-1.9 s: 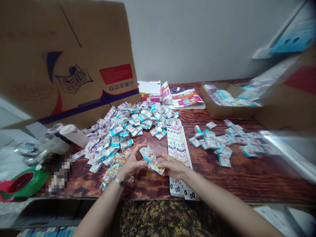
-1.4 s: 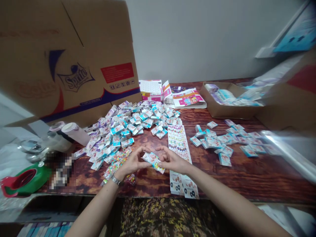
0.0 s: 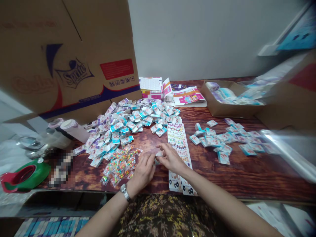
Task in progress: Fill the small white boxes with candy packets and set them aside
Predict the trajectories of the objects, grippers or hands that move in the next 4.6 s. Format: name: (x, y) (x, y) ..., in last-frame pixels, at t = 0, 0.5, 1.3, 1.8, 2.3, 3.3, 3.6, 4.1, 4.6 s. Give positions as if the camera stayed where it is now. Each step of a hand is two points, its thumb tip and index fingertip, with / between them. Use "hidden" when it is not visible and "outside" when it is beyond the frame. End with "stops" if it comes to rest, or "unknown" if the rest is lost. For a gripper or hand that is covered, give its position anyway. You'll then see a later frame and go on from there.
small white and blue box: (157, 157) (157, 157) (156, 159) (154, 156) (213, 133) hidden hidden hidden hidden
colorful sticker sheet: hidden hidden hidden hidden hidden (163, 159) (161, 161) (156, 162) (149, 169)
left hand: (153, 165)/(158, 153) (155, 165)/(160, 156) (154, 164)/(158, 155) (153, 164)/(152, 148) (162, 166)/(160, 151) (161, 155)/(162, 158) (161, 157)/(161, 158) (156, 162)/(157, 159) (147, 169)/(147, 169)
right hand: (159, 156)/(156, 149) (158, 156)/(156, 148) (158, 156)/(155, 154) (160, 164)/(153, 154) (211, 133)/(211, 126) (172, 161)/(163, 160) (166, 163)/(160, 162) (160, 157)/(157, 154) (151, 167)/(150, 168)

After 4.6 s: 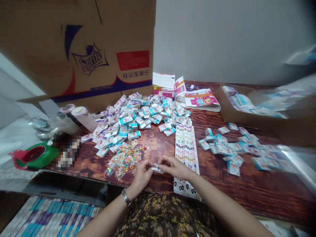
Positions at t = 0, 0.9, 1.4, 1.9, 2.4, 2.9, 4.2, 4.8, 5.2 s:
colorful sticker sheet: (156, 169) (154, 150) (152, 152) (159, 149) (157, 153) (159, 154) (180, 144) (177, 146) (172, 146)
clear packet of colorful candy: hidden (149, 153) (150, 153) (152, 152) (153, 154) (156, 156) (178, 144) (174, 146) (170, 147)
small white and blue box: hidden hidden hidden hidden hidden hidden (159, 138) (156, 135) (161, 145)
left hand: (154, 167)/(154, 168) (156, 166)/(155, 158) (156, 167)/(155, 157) (153, 156)/(152, 148) (150, 147)/(149, 149) (155, 152)/(155, 145) (158, 142)/(159, 132) (154, 139)/(155, 134) (157, 149)/(163, 139)
right hand: (159, 167)/(158, 168) (158, 150)/(157, 150) (156, 155)/(153, 154) (157, 149)/(159, 154) (156, 153)/(158, 158) (158, 155)/(158, 158) (182, 145)/(178, 141) (176, 145)/(175, 146) (172, 147)/(171, 147)

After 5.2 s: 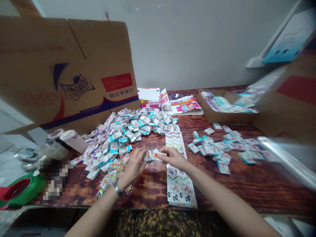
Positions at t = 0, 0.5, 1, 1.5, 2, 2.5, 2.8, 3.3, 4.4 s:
colorful sticker sheet: (158, 155) (160, 160) (159, 163) hidden hidden hidden hidden hidden hidden
clear packet of colorful candy: (156, 156) (157, 159) (158, 163) hidden hidden hidden hidden hidden hidden
small white and blue box: (148, 156) (153, 161) (154, 163) (156, 165) (158, 163) (158, 165) (156, 165) (156, 164) hidden
left hand: (145, 160)/(149, 150) (150, 165)/(155, 154) (151, 167)/(157, 155) (153, 168)/(158, 157) (156, 170)/(161, 163) (156, 168)/(159, 160) (154, 168)/(158, 159) (153, 169)/(154, 154) (173, 189)/(175, 177)
right hand: (157, 156)/(158, 156) (157, 160)/(159, 159) (160, 162)/(159, 160) (159, 163)/(157, 161) (159, 163)/(157, 156) (164, 164)/(158, 162) (159, 162)/(156, 159) (159, 165)/(153, 159) (185, 157)/(182, 144)

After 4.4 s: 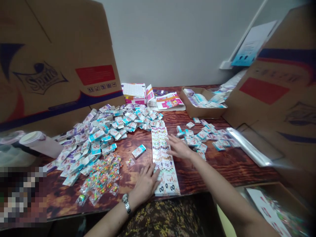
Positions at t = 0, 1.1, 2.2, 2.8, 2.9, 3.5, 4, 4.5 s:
small white and blue box: (139, 151) (139, 151) (139, 151) (139, 151) (139, 151) (140, 150) (131, 164) (133, 165)
colorful sticker sheet: hidden (146, 166) (132, 162) (130, 163) (130, 164) (139, 166) (142, 162) (142, 166)
clear packet of colorful candy: (130, 163) (130, 163) (127, 164) (127, 168) (127, 168) (138, 168) (141, 163) (140, 166)
left hand: (159, 181)/(160, 170) (147, 162)/(150, 159) (127, 174)/(130, 166) (131, 179)/(133, 171) (126, 174)/(130, 170) (141, 154)/(141, 150) (130, 157)/(131, 161) (134, 157)/(134, 161)
right hand: (169, 151)/(167, 138) (152, 173)/(146, 173) (133, 162)/(134, 163) (134, 167)/(131, 166) (133, 167)/(130, 166) (140, 166)/(140, 168) (142, 162)/(143, 162) (141, 166)/(139, 159)

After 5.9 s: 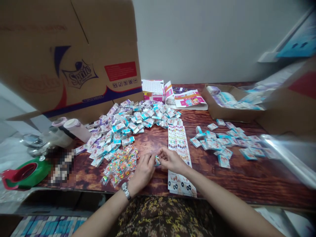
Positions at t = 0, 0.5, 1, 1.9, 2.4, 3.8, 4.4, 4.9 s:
left hand: (153, 164)/(158, 153) (152, 165)/(158, 153) (153, 164)/(157, 156) (153, 165)/(155, 152) (155, 164)/(155, 149) (158, 165)/(160, 151) (153, 166)/(152, 152) (164, 173)/(165, 161)
right hand: (160, 159)/(157, 157) (160, 157)/(156, 150) (160, 156)/(156, 150) (156, 156)/(155, 155) (162, 160)/(158, 151) (165, 161)/(163, 156) (156, 164)/(152, 151) (196, 143)/(196, 130)

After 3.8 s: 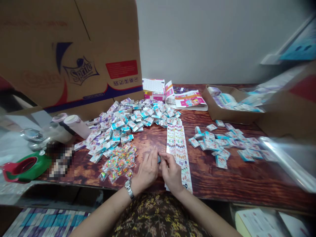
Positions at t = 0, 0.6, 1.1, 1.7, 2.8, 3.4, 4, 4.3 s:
small white and blue box: (159, 159) (153, 158) hidden hidden hidden hidden hidden hidden
colorful sticker sheet: hidden hidden (172, 160) (172, 158) (158, 166) (150, 156) (142, 154) (143, 156)
left hand: (156, 163)/(158, 150) (151, 164)/(150, 150) (161, 171)/(163, 160) (168, 167)/(167, 150) (156, 166)/(158, 159) (141, 163)/(140, 155) (144, 166)/(143, 159) (142, 166)/(143, 160)
right hand: (162, 159)/(161, 155) (153, 162)/(150, 150) (195, 143)/(194, 131) (180, 150)/(175, 150) (157, 159)/(156, 156) (149, 156)/(150, 157) (146, 155)/(144, 157) (147, 157)/(144, 159)

